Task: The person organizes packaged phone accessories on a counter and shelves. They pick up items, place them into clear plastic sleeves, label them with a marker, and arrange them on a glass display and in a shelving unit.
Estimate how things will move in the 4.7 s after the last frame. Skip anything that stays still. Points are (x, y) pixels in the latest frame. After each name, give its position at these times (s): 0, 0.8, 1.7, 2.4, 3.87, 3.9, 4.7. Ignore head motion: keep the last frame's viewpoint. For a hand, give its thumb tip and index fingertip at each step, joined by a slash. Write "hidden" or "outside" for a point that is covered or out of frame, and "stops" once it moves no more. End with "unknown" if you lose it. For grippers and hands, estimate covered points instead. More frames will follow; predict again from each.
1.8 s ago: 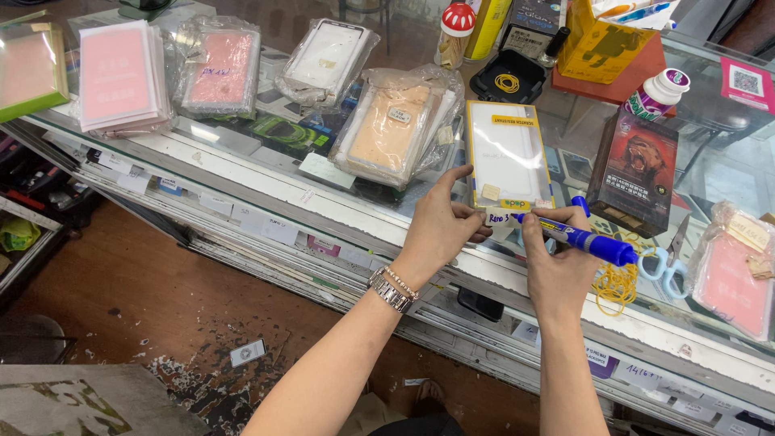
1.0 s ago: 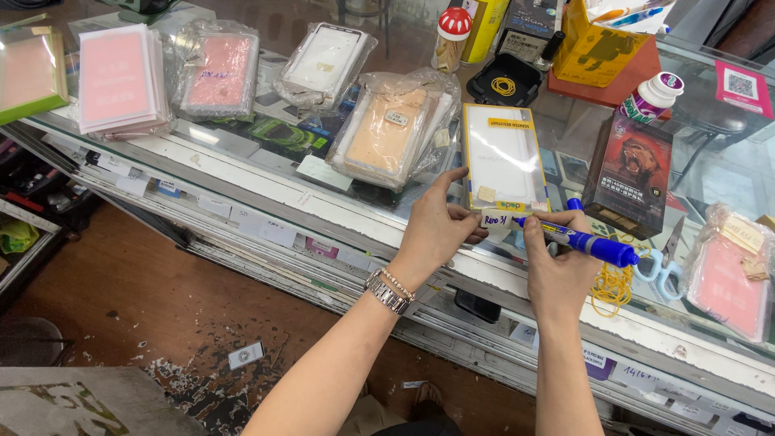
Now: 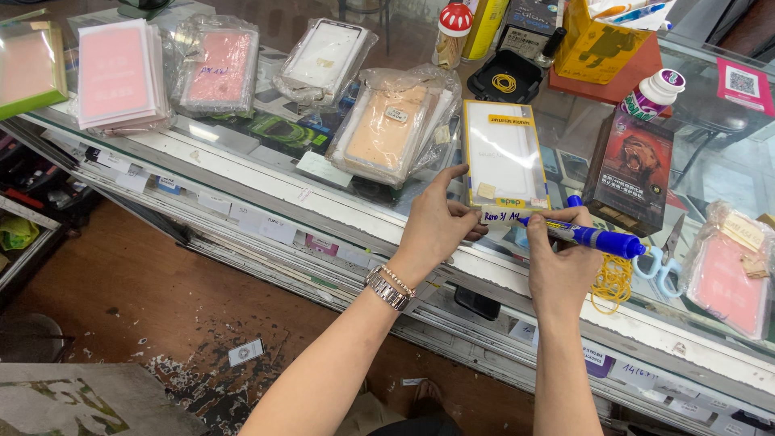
yellow-edged clear box: (504, 157) (509, 160) (564, 176) (564, 176) (481, 208) (468, 221) outside
blue marker: (586, 235) (727, 265) (695, 254) (684, 242) hidden hidden hidden
blue marker cap: (574, 201) (574, 201) (592, 209) (633, 264) hidden hidden hidden
left hand: (480, 213)/(466, 167) (473, 203)/(445, 160) (591, 227)/(594, 204) (629, 284)/(639, 252) (439, 232)/(436, 205) (427, 247)/(426, 217) outside
right hand: (533, 213)/(543, 222) (674, 226)/(690, 233) (680, 243)/(673, 237) (662, 227)/(643, 237) (532, 205)/(510, 188) (523, 214)/(499, 195) outside

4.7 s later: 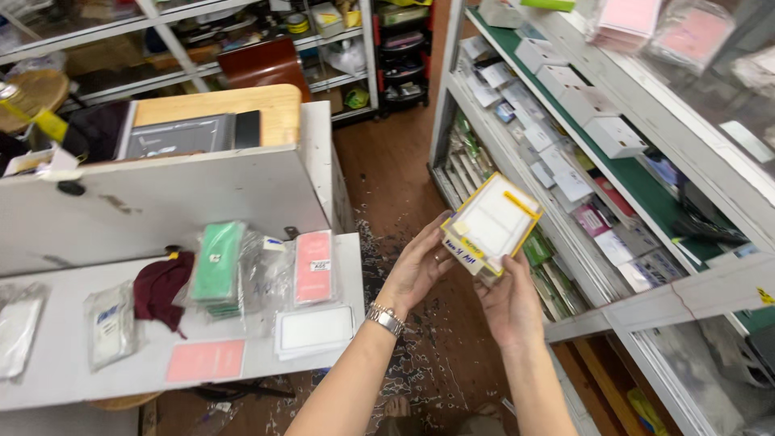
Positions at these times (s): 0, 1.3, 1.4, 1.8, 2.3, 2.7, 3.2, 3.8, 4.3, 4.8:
yellow-edged clear box: (492, 225) (504, 268) (506, 272) (525, 300) (535, 308) (535, 313) (538, 298) (543, 281) (549, 279) (548, 277)
left hand: (438, 233)/(451, 215) (470, 258)/(482, 261) (470, 257)/(484, 260) (524, 264)/(529, 266) (550, 261)/(553, 263) (554, 261)/(555, 262) (557, 261)/(554, 261) (557, 261)/(554, 262) (558, 261)/(557, 262) (533, 268)/(537, 262)
right hand: (508, 259)/(509, 237) (506, 288)/(514, 279) (509, 294)/(516, 285) (532, 323)/(537, 315) (544, 329)/(547, 321) (544, 333)/(550, 325) (548, 315)/(557, 308) (541, 290)/(554, 291) stops

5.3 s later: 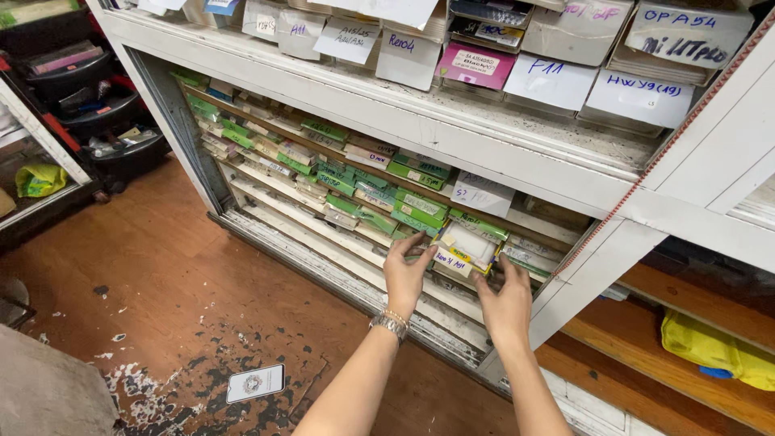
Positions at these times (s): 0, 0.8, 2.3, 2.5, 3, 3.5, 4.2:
left hand: (435, 249)/(427, 237) (438, 238)/(434, 238) (513, 274)/(512, 259) (509, 273)/(515, 262) (496, 303)/(502, 263) (504, 268)/(506, 261) (515, 257)/(520, 255)
right hand: (477, 273)/(500, 255) (481, 263)/(489, 246) (502, 331)/(495, 329) (503, 332)/(496, 330) (507, 335)/(498, 334) (503, 340)/(495, 340) (515, 328)/(508, 326)

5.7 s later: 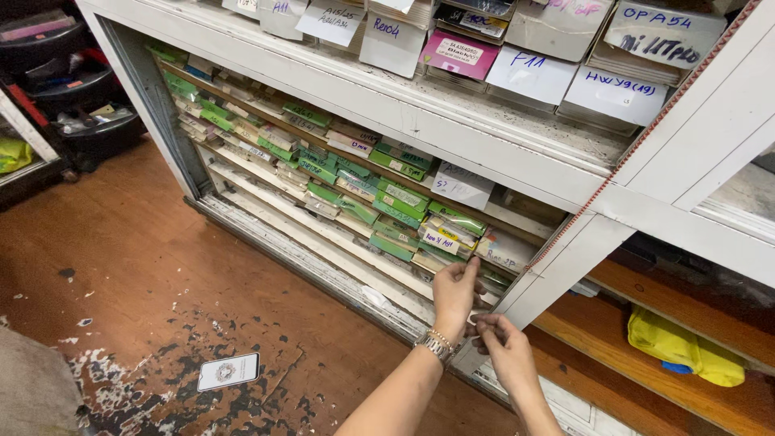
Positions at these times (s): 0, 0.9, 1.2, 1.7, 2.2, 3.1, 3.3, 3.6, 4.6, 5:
left hand: (474, 259)/(477, 274) (231, 44)/(366, 104) unknown
right hand: (481, 323)/(473, 320) (482, 85)/(446, 100) unknown

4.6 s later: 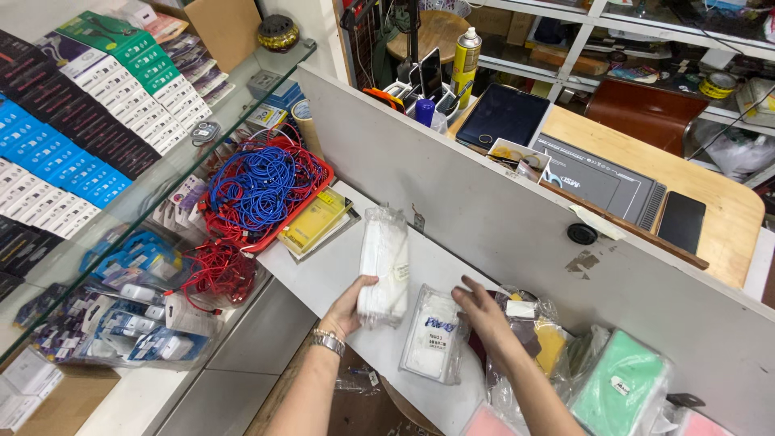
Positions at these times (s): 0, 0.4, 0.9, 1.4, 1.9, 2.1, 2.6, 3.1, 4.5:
bagged white pack with printed sticker: (384, 269) (466, 293) (570, 320) (680, 405) outside outside outside outside outside
left hand: (375, 279)/(387, 277) (428, 288)/(461, 289) (536, 288)/(543, 257) (669, 371)/(657, 347) outside outside outside outside outside
right hand: (455, 295)/(465, 281) (509, 239)/(493, 232) (633, 280)/(625, 258) outside outside outside outside outside outside

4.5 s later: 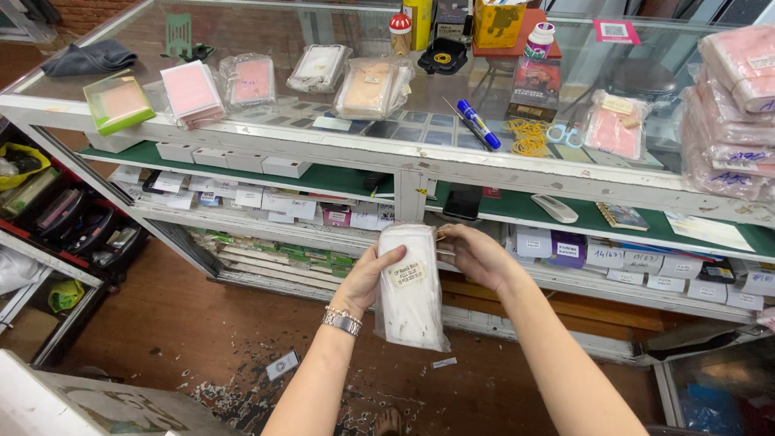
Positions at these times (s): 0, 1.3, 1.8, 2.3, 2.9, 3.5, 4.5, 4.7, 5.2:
bagged white pack with printed sticker: (411, 287) (415, 263) (430, 165) (417, 113) stops
bagged white pack with blue handwriting: outside outside outside outside outside outside outside outside (346, 264)
left hand: (403, 248)/(412, 240) (416, 225)/(394, 204) (387, 168)/(391, 159) (316, 241)/(323, 234) (194, 402)/(200, 386) outside outside outside/(81, 433) (321, 254)/(323, 249)
right hand: (448, 228)/(439, 233) (437, 215)/(435, 208) (445, 158)/(452, 143) (361, 176)/(361, 161) (226, 359)/(222, 350) outside outside outside/(148, 401) (369, 258)/(386, 232)

